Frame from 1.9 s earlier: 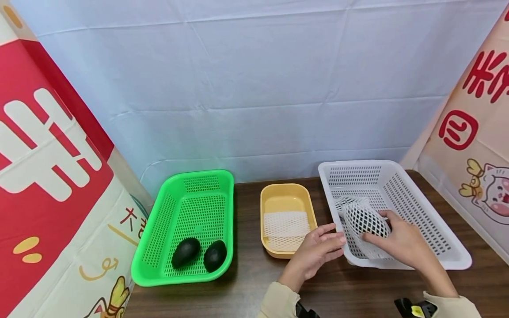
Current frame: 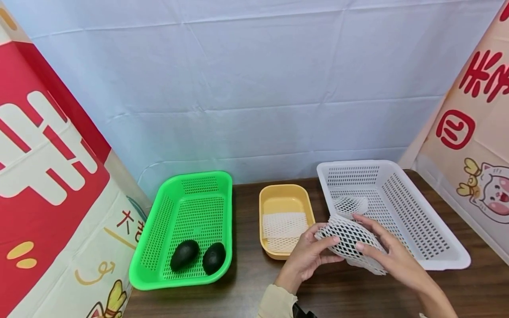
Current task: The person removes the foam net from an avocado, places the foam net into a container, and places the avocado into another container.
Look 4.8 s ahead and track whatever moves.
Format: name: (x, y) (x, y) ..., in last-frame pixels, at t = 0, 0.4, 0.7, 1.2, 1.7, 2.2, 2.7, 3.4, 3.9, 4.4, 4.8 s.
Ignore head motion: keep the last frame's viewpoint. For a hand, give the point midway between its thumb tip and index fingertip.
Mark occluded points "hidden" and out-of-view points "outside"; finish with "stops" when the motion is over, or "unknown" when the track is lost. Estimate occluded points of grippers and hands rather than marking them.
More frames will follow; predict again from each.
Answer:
dark green avocado: (349, 238) (347, 238) (344, 237) (338, 236) (327, 240) (319, 245) (309, 252) (296, 262) (290, 273) (288, 284) (286, 293)
white foam net: (352, 241) (348, 239) (346, 238) (340, 238) (329, 242) (321, 247) (311, 253) (299, 264) (292, 275) (290, 285) (288, 292)
left hand: (342, 233) (337, 230) (333, 229) (327, 230) (316, 234) (308, 241) (299, 248) (288, 260) (282, 271) (279, 283) (279, 292)
right hand: (361, 229) (366, 233) (364, 233) (357, 232) (347, 235) (338, 238) (328, 243) (312, 254) (304, 264) (300, 275) (298, 283)

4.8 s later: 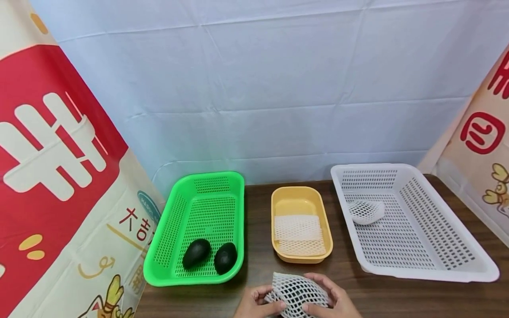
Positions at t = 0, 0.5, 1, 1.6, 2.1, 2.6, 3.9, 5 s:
dark green avocado: (297, 297) (295, 302) (295, 305) (292, 304) (291, 305) (290, 304) (281, 306) (265, 299)
white foam net: (299, 296) (297, 301) (297, 302) (294, 301) (294, 301) (295, 302) (302, 302) (314, 285)
left hand: (290, 296) (288, 302) (286, 303) (278, 298) (282, 305) unknown
right hand: (310, 287) (309, 294) (307, 296) (307, 294) (307, 294) (307, 295) (312, 299) (334, 270)

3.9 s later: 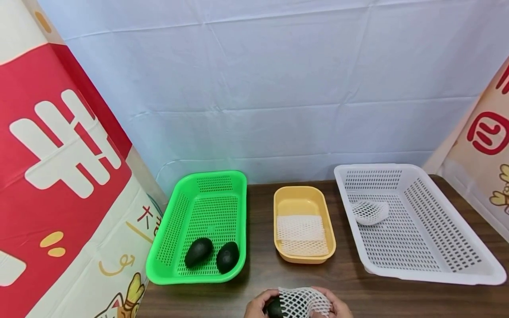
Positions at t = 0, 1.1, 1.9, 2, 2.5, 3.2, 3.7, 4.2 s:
dark green avocado: (283, 307) (267, 299) (253, 274) (249, 270) (233, 249) (215, 217) (214, 202) (224, 209)
white foam net: (304, 303) (316, 286) (312, 245) (312, 241) (304, 225) (299, 224) (297, 229) (297, 230)
left hand: (286, 304) (273, 293) (259, 271) (256, 267) (242, 245) (224, 215) (225, 199) (232, 208)
right hand: (315, 300) (337, 271) (330, 241) (329, 237) (319, 222) (309, 222) (301, 231) (301, 232)

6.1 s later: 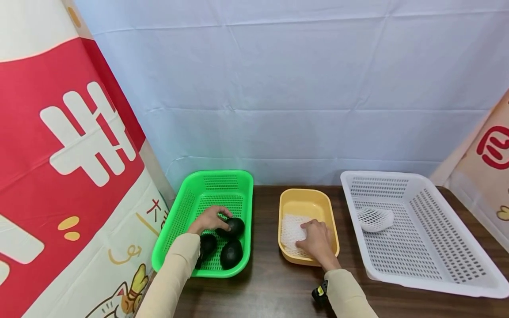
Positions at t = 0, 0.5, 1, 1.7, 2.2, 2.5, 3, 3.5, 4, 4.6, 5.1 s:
left hand: (237, 223) (236, 221) (235, 218) (245, 202) (256, 205) (265, 211) (285, 224) (303, 236) (325, 253) (345, 268) (360, 268)
right hand: (304, 235) (306, 231) (307, 226) (307, 220) (304, 217) (307, 217) (314, 214) (330, 215) (342, 213) (353, 208) (369, 200)

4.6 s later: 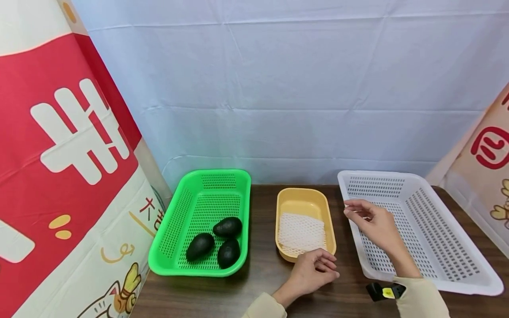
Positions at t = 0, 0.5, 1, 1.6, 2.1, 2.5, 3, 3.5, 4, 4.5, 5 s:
left hand: (343, 268) (357, 268) (367, 268) (371, 265) (373, 260) (374, 255) stops
right hand: (351, 208) (367, 200) (379, 194) (386, 192) (383, 197) (381, 204) (377, 207) (378, 212) (373, 217) stops

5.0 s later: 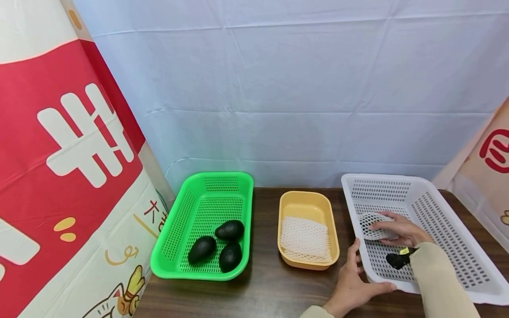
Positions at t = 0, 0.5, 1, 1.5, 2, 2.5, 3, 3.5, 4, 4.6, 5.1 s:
dark green avocado: (373, 224) (376, 222) (379, 219) (383, 216) (384, 215) (384, 217) (377, 228) (369, 242) (363, 253) (357, 253) (346, 250)
white foam net: (376, 225) (379, 223) (381, 220) (385, 217) (386, 216) (386, 218) (377, 229) (372, 243) (366, 254) (361, 254) (349, 252)
left hand: (379, 260) (380, 260) (379, 259) (374, 252) (366, 246) (359, 242) (357, 239) (353, 233) (356, 237) (352, 240) (341, 239)
right hand: (377, 221) (383, 219) (391, 215) (395, 211) (395, 210) (393, 214) (384, 224) (378, 237) (374, 249) (371, 246) (366, 245)

